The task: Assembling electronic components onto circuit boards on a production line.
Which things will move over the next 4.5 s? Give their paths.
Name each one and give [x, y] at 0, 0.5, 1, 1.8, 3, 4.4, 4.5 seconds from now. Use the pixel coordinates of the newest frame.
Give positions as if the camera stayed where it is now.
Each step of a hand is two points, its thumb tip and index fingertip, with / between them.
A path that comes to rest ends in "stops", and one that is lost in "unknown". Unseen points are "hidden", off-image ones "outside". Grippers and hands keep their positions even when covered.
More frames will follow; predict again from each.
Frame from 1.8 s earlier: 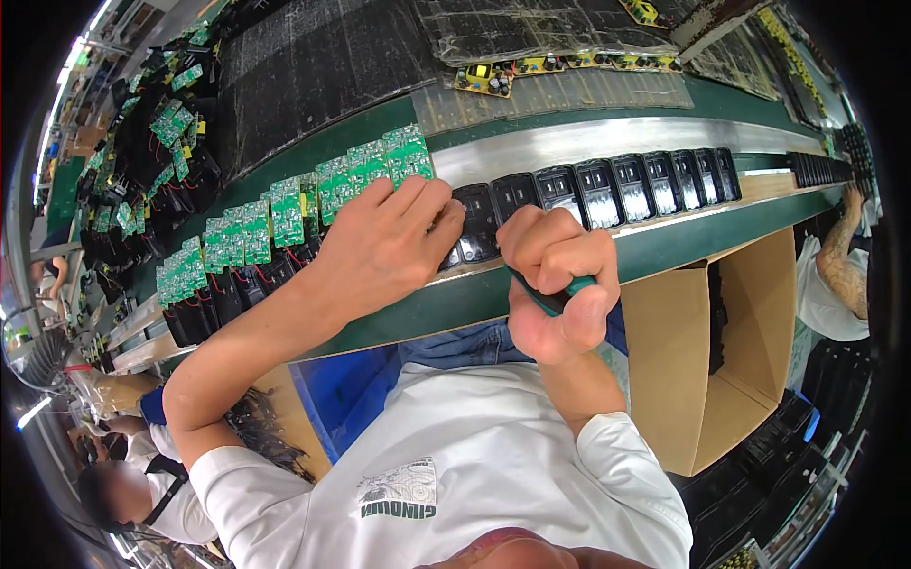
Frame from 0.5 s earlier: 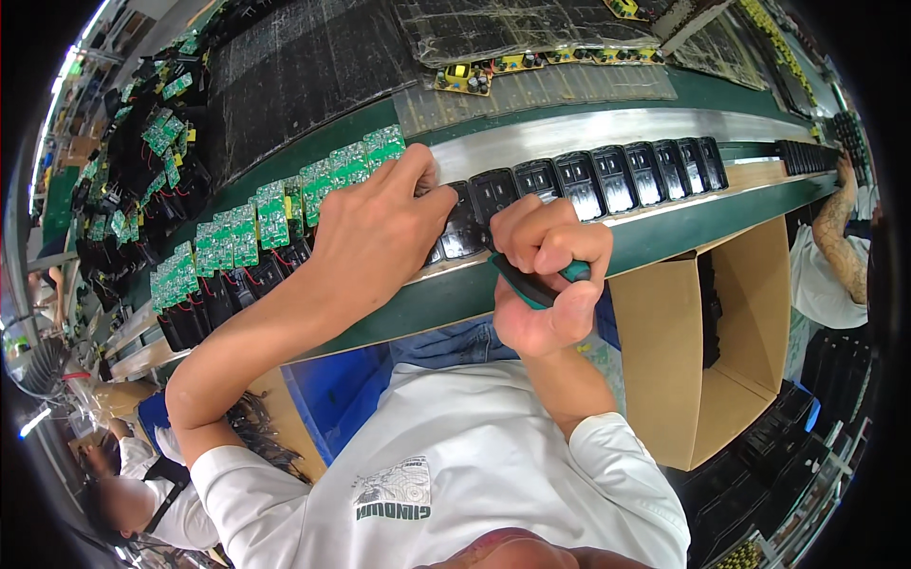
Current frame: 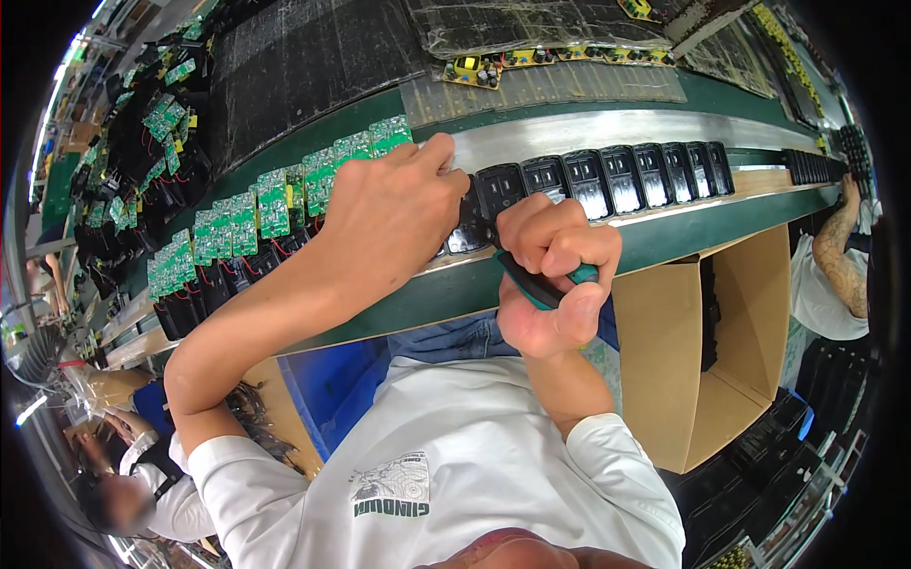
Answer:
green-handled pliers: [532, 280] [505, 229] [499, 227] [640, 269] [713, 215] [588, 255] [586, 255]
green circuit board with wires: hidden hidden hidden hidden [688, 215] [475, 188] [473, 189]
left hand: [438, 192]/[434, 195] [441, 200]/[429, 200] [451, 199]/[438, 196] [605, 20]/[596, 3] [592, 232]/[642, 180] [464, 205]/[476, 186] [463, 205]/[476, 185]
right hand: [593, 293]/[548, 265] [540, 194]/[520, 212] [556, 189]/[525, 196] [657, 263]/[619, 242] [655, 186]/[657, 168] [636, 249]/[588, 241] [634, 249]/[586, 241]

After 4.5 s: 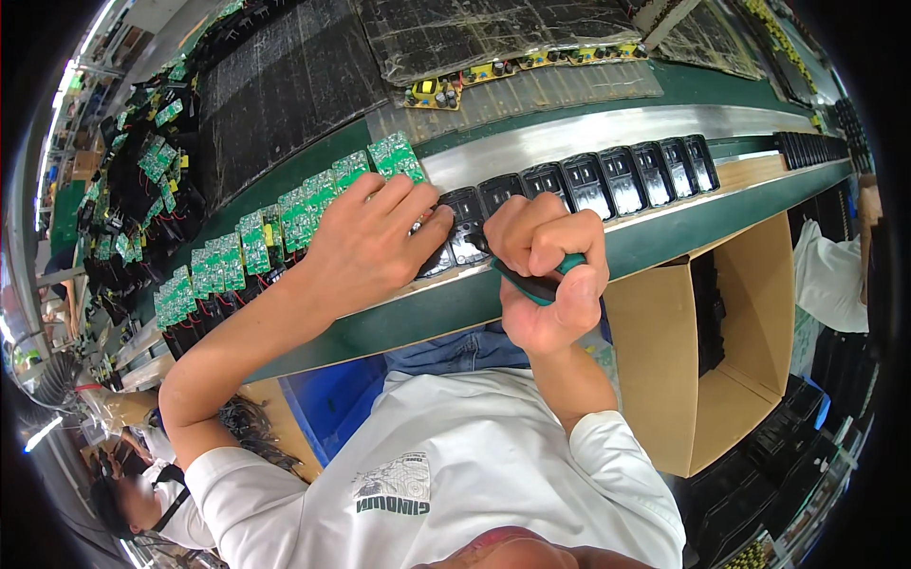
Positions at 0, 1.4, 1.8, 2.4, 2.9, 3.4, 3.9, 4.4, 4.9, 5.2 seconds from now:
green-handled pliers: [530, 282] [536, 287] [536, 287] [505, 227] [522, 250] [644, 286] [733, 255] [660, 239] [675, 212] [600, 201]
green circuit board with wires: [420, 223] hidden hidden hidden [462, 155] [432, 139] stops
green circuit board with wires: hidden hidden hidden hidden hidden hidden [616, 33] [588, 89] [524, 210] [481, 220]
left hand: [429, 231]/[441, 210] [448, 212]/[437, 220] [447, 209]/[439, 215] [449, 214]/[438, 216] [469, 157]/[464, 126] outside [617, 52]/outside [554, 213]/[670, 71] [534, 257]/[584, 209] [519, 241]/[544, 212]
right hand: [576, 273]/[535, 265] [610, 298]/[558, 263] [607, 296]/[556, 264] [537, 192]/[510, 192] [559, 243]/[512, 224] [679, 321]/[638, 266] [718, 249]/[762, 177] [547, 239]/[568, 178] [603, 215]/[611, 194] [678, 198]/[614, 149]

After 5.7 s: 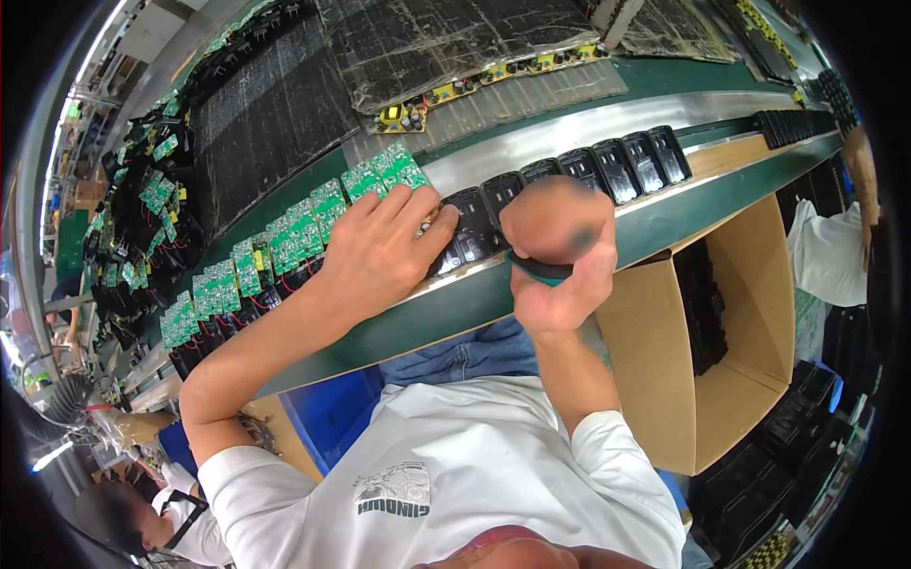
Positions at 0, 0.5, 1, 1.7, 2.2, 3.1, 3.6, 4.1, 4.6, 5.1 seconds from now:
green-handled pliers: [541, 267] [535, 270] [505, 216] [531, 285] [522, 264] [505, 227] [525, 240] [602, 270] [672, 206] [657, 220]
green circuit board with wires: [426, 225] [430, 224] [432, 214] [434, 199] hidden hidden [492, 115] hidden hidden hidden
green circuit board with wires: hidden hidden hidden hidden hidden hidden hidden hidden [549, 79] [534, 212]
left hand: [437, 232]/[445, 213] [440, 226]/[441, 213] [441, 229]/[439, 224] [450, 217]/[443, 220] [453, 210]/[446, 210] [457, 219]/[447, 212] [492, 140]/[480, 109] outside [546, 105]/[591, 29] [507, 241]/[553, 148]
right hand: [600, 240]/[551, 238] [585, 253]/[546, 246] [535, 168]/[514, 176] [599, 277]/[556, 255] unknown

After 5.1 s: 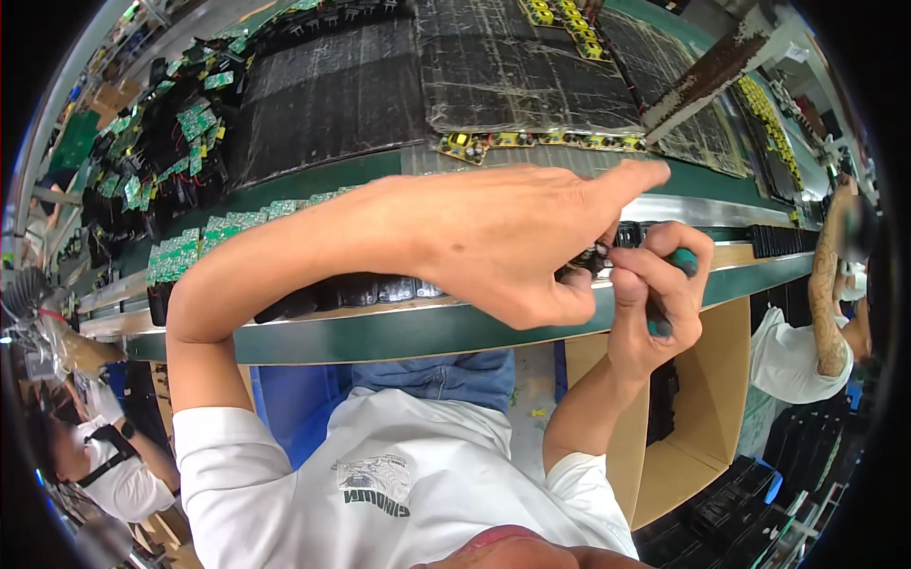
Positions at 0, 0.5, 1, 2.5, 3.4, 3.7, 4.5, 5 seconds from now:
green-handled pliers: [669, 287] [588, 278] [608, 297] [598, 305] [600, 298] [605, 231] [591, 268] [340, 338]
green circuit board with wires: [587, 260] [553, 258] [500, 239] hidden hidden hidden hidden hidden
left hand: [561, 276]/[613, 219] [572, 252]/[585, 242] [506, 253]/[518, 239] [516, 245]/[522, 240] [523, 237]/[514, 233] [517, 239]/[506, 236] [550, 259]/[592, 188] [347, 324]/[320, 298]
right hand: [595, 267]/[613, 252] [640, 237]/[601, 218] [653, 292]/[616, 275] [648, 309]/[616, 294] [641, 296]/[620, 284] [598, 232]/[591, 226] [667, 274]/[621, 213] [467, 245]/[461, 156]

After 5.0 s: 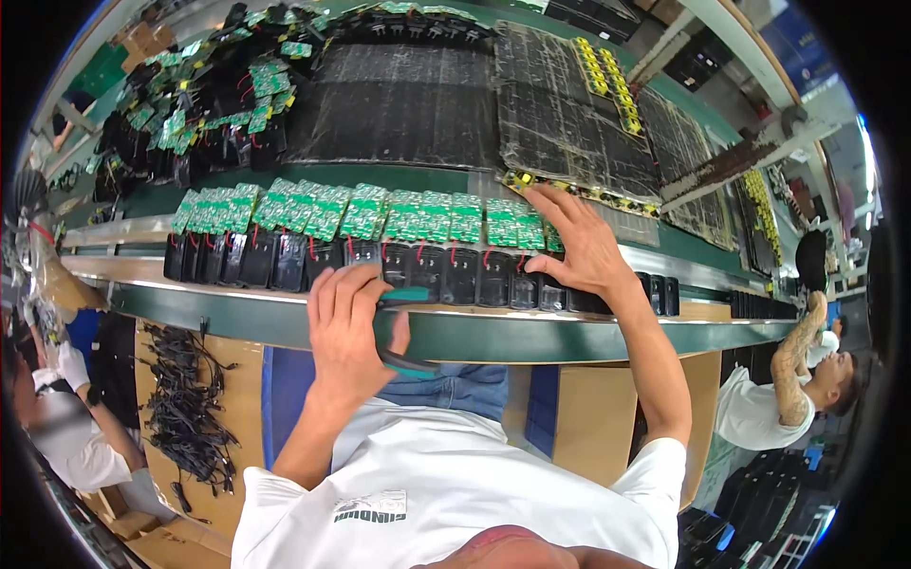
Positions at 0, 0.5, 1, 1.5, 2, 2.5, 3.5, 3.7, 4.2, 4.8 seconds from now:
green-handled pliers: [399, 330] [390, 340] [350, 384] [325, 384] [318, 382] [447, 361] [636, 302] [611, 303] [665, 291] [648, 314]
bunch of circuit boards with black casings: [530, 253] [534, 255] [360, 215] [203, 227] stops
row of black plastic casings: [648, 293] [648, 293] [648, 293] [648, 293] [648, 293] [648, 293] [580, 291] [549, 288] [570, 275] [570, 275]
circuit board with yellow components: hidden hidden hidden hidden hidden hidden [631, 126] [631, 141] [629, 208] [572, 297]
left hand: [405, 318]/[390, 288] [390, 321]/[373, 292] [363, 349]/[333, 333] [335, 360]/[310, 343] [335, 353]/[315, 335] [465, 359]/[454, 319] [626, 132]/[627, 120] [626, 136]/[629, 123] [634, 225]/[643, 207] [584, 326]/[591, 291]
right hand: [520, 267]/[528, 191] [531, 258]/[532, 211] [347, 202]/[354, 146] [194, 219]/[217, 167] [394, 217]/[408, 147] [448, 435]/[481, 279] [619, 296]/[628, 291] [592, 300]/[602, 285] [634, 269]/[654, 245] [612, 300]/[629, 286]

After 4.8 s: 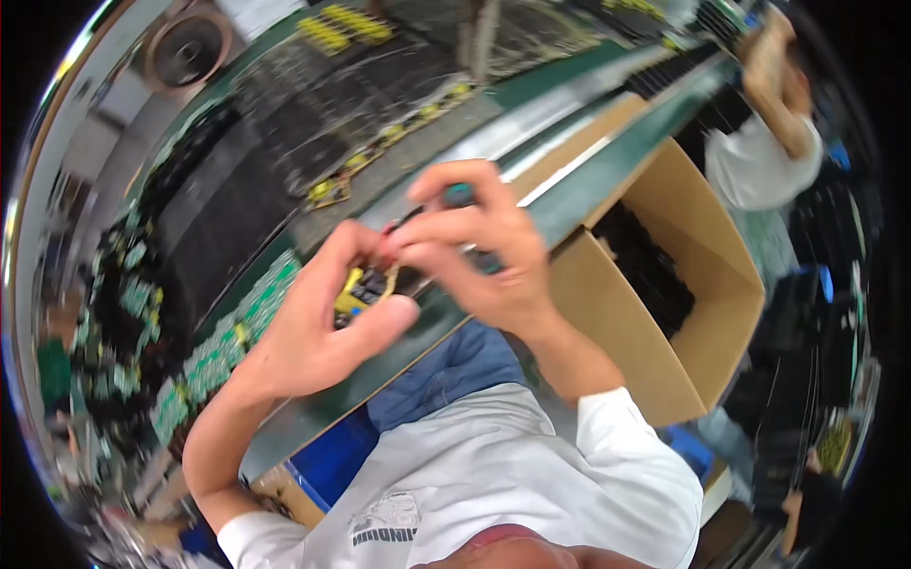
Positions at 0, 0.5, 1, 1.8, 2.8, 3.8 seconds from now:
green-handled pliers: [463, 225] [407, 234] [360, 238] [369, 312] [340, 301] [381, 317]
circuit board with yellow components: [364, 289] [309, 327] [276, 324] [307, 316] hidden hidden
left hand: [398, 304]/[389, 259] [383, 327]/[361, 298] [323, 318]/[321, 310] [332, 319]/[333, 298] [337, 316]/[332, 307] [337, 295]/[334, 299]
right hand: [409, 250]/[402, 229] [360, 276]/[354, 260] [336, 255]/[314, 245] [384, 291]/[372, 295] [351, 273]/[352, 281] [411, 298]/[395, 294]

